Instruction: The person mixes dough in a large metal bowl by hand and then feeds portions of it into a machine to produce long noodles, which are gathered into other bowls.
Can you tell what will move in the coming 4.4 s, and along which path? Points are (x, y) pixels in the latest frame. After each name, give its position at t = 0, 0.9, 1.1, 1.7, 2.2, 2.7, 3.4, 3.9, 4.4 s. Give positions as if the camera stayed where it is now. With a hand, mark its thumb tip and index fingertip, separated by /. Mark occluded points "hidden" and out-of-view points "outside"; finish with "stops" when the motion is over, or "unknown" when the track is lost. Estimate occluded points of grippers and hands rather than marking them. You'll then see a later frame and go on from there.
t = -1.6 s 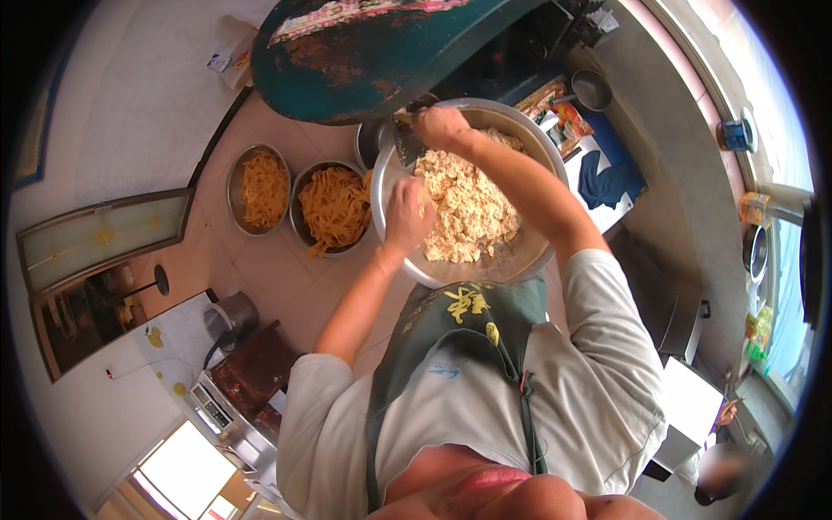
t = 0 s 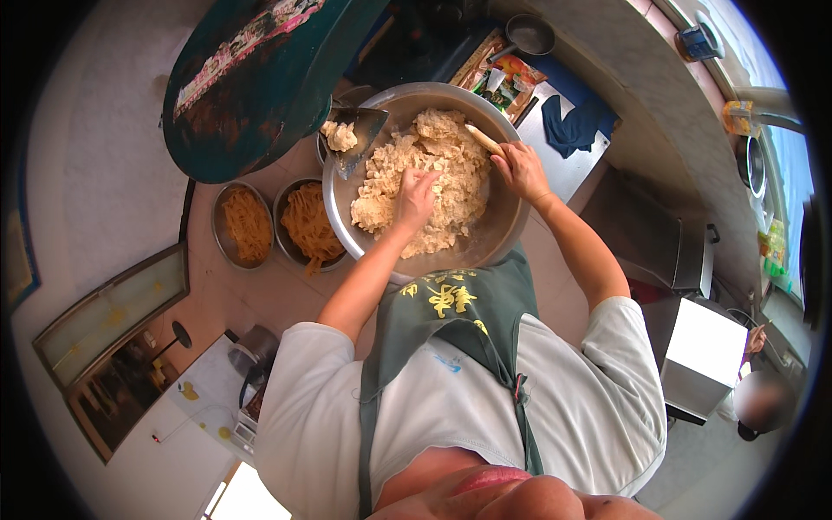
short wooden stick: (485, 140) (358, 122) (355, 124) (352, 124) (353, 129) (348, 121) (347, 128) (372, 116) (484, 167)
lump of pale dough: hidden hidden hidden hidden hidden (402, 208) (389, 209) (344, 134) (343, 129)
left hand: (426, 190)/(437, 174) (436, 209)/(439, 196) (426, 206)/(418, 184) (413, 202)/(405, 194) (409, 203)/(399, 193) (424, 210)/(409, 186) (406, 203)/(393, 195) (353, 141)/(351, 139) (376, 219)/(378, 198)
right hand: (496, 158)/(501, 149) (362, 134)/(382, 129) (357, 128)/(381, 125) (359, 128)/(378, 120) (358, 135)/(374, 126) (346, 123)/(352, 114) (357, 133)/(346, 125) (384, 124)/(403, 120) (496, 182)/(502, 174)

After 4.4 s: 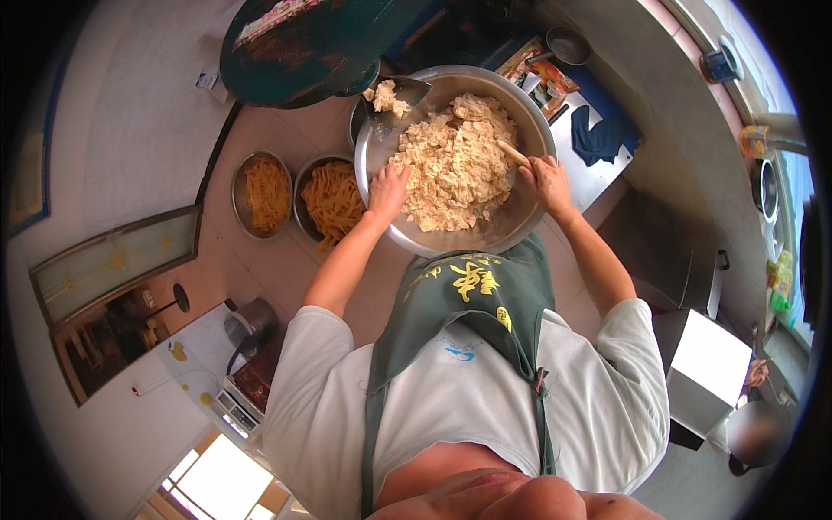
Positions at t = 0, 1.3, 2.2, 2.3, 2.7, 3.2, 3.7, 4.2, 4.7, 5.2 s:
short wooden stick: (514, 153) (510, 161) (464, 166) (463, 164) (412, 104) (393, 93) (412, 92) (395, 92) (405, 90) (397, 94)
left hand: (401, 191)/(406, 170) (439, 160)/(422, 142) (418, 188)/(423, 176) (415, 189)/(418, 174) (428, 184)/(429, 174) (429, 198)/(431, 182) (434, 199)/(428, 194) (428, 200)/(424, 189) (424, 204)/(415, 180) (427, 206)/(423, 183)
right hand: (523, 169)/(529, 162) (522, 173)/(528, 167) (469, 166)/(485, 170) (471, 167)/(488, 169) (411, 106)/(433, 107) (392, 94)/(413, 93) (413, 97)/(435, 95) (396, 94)/(415, 92) (411, 93)/(430, 90) (401, 97)/(419, 92)

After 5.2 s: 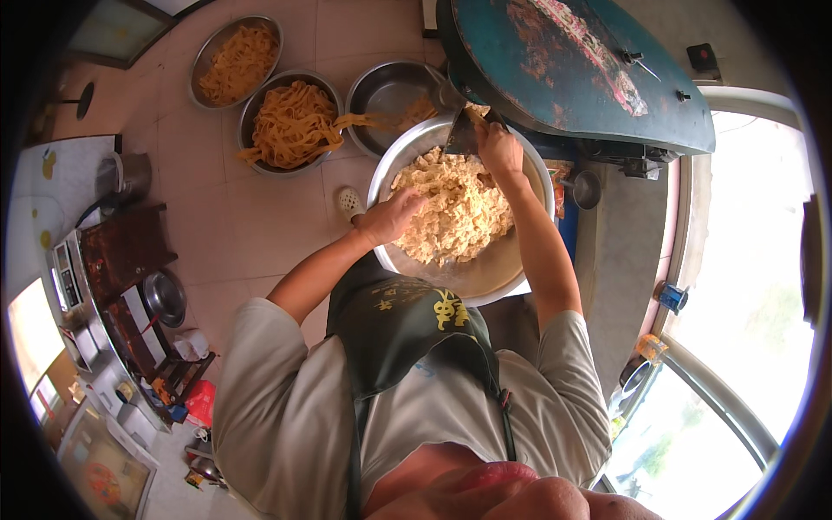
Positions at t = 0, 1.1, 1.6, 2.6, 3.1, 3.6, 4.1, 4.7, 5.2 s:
short wooden stick: (476, 121) (474, 131) (474, 116) (510, 156) (467, 234) (469, 225) (476, 223) (474, 131) (478, 127)
left hand: (407, 221)/(425, 204) (410, 217)/(426, 199) (410, 219)/(424, 196) (475, 191)/(484, 172) (453, 213)/(464, 201) (436, 209)/(450, 207) (411, 213)/(422, 205) (430, 207)/(432, 195) (432, 215)/(435, 199)
right hand: (478, 129)/(490, 137) (481, 143)/(493, 147) (477, 127)/(488, 133) (517, 170)/(520, 177) (474, 250)/(476, 258) (474, 233)/(479, 245) (480, 229)/(484, 241) (480, 138)/(487, 149) (480, 139)/(490, 146)

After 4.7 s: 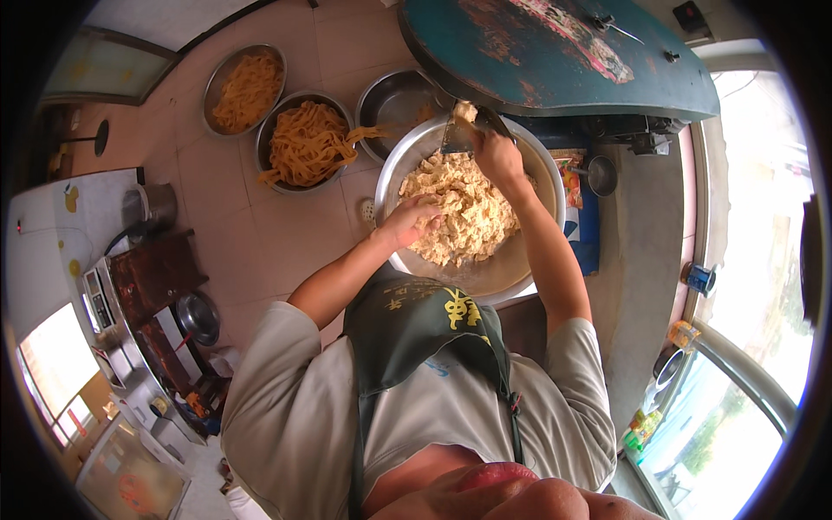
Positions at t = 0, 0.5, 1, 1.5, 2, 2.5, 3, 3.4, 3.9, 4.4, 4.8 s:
short wooden stick: (469, 129) (473, 124) (468, 120) (466, 117) (480, 110) (500, 131) (526, 215) (524, 211) (514, 194) (479, 123) (475, 112)
lump of pale dough: (426, 218) (434, 227) (442, 222) (443, 215) (454, 202) (475, 129) (467, 112) stops
left hand: (437, 209)/(437, 197) (439, 216)/(442, 200) (450, 236)/(459, 209) (450, 225)/(458, 196) (461, 206)/(468, 186) (461, 140)/(480, 122) (466, 219)/(485, 198) (482, 220)/(493, 179) (451, 215)/(465, 193) (450, 214)/(455, 206) (461, 217)/(450, 224)
right hand: (476, 134)/(486, 144) (476, 135)/(488, 141) (469, 127)/(484, 133) (472, 132)/(485, 139) (479, 118)/(491, 122) (509, 143)/(519, 150) (529, 230)/(535, 229) (526, 227)/(533, 227) (519, 212)/(527, 213) (481, 127)/(495, 140) (477, 121)/(492, 131)

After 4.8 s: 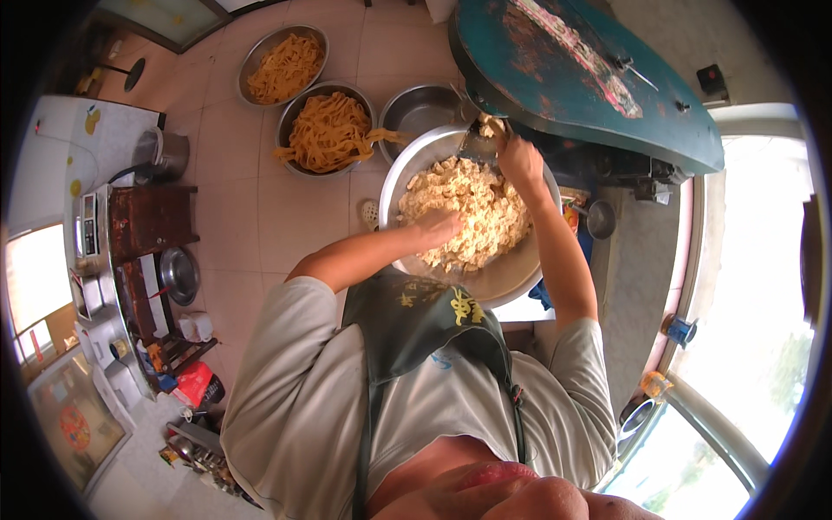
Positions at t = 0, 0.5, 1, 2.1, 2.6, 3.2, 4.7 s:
short wooden stick: (497, 129) (499, 137) (501, 131) (516, 166) (501, 135) (505, 137) (484, 136)
left hand: (461, 223)/(449, 228) (423, 241)/(448, 227) (438, 215)/(457, 207) (428, 223)/(432, 203) (412, 221)/(420, 211) (413, 220)/(422, 208) (406, 218)/(422, 203)
right hand: (496, 137)/(507, 150) (501, 145)/(506, 143) (503, 140)/(509, 150) (517, 164)/(526, 174) (505, 142)/(515, 153) (505, 144)/(513, 150) (486, 147)/(495, 158)

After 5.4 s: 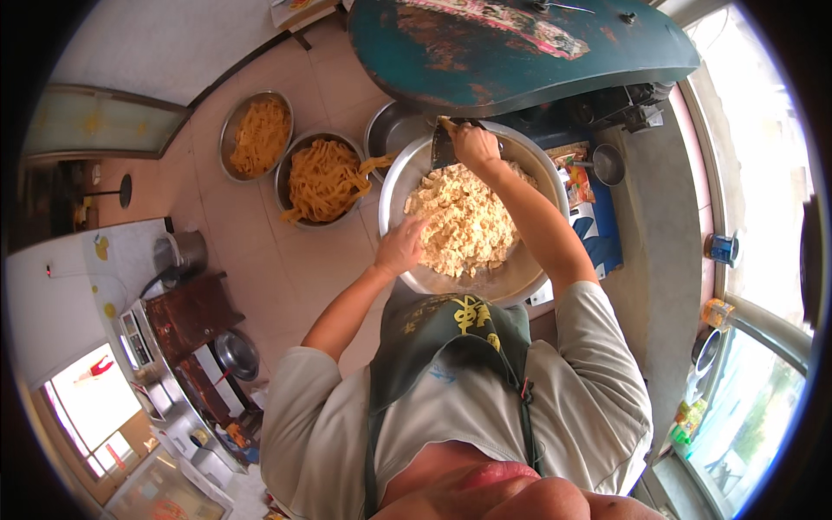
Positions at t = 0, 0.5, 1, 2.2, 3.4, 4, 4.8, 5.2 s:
short wooden stick: (449, 126) (467, 134) (474, 145) (471, 141) (454, 125) (459, 125) (448, 135) (458, 130)
left hand: (414, 242)/(426, 220) (434, 150)/(456, 132) (458, 192)/(454, 176) (441, 225)/(436, 204) (429, 234)/(428, 208) (420, 236)/(424, 222) (423, 239)/(422, 217) (446, 181)/(454, 163)
right hand: (455, 133)/(447, 119) (472, 141)/(481, 146) (480, 157)/(495, 163) (473, 147)/(489, 155) (460, 132)/(472, 130) (467, 132)/(478, 143) (455, 142)/(456, 134) (467, 140)/(481, 149)

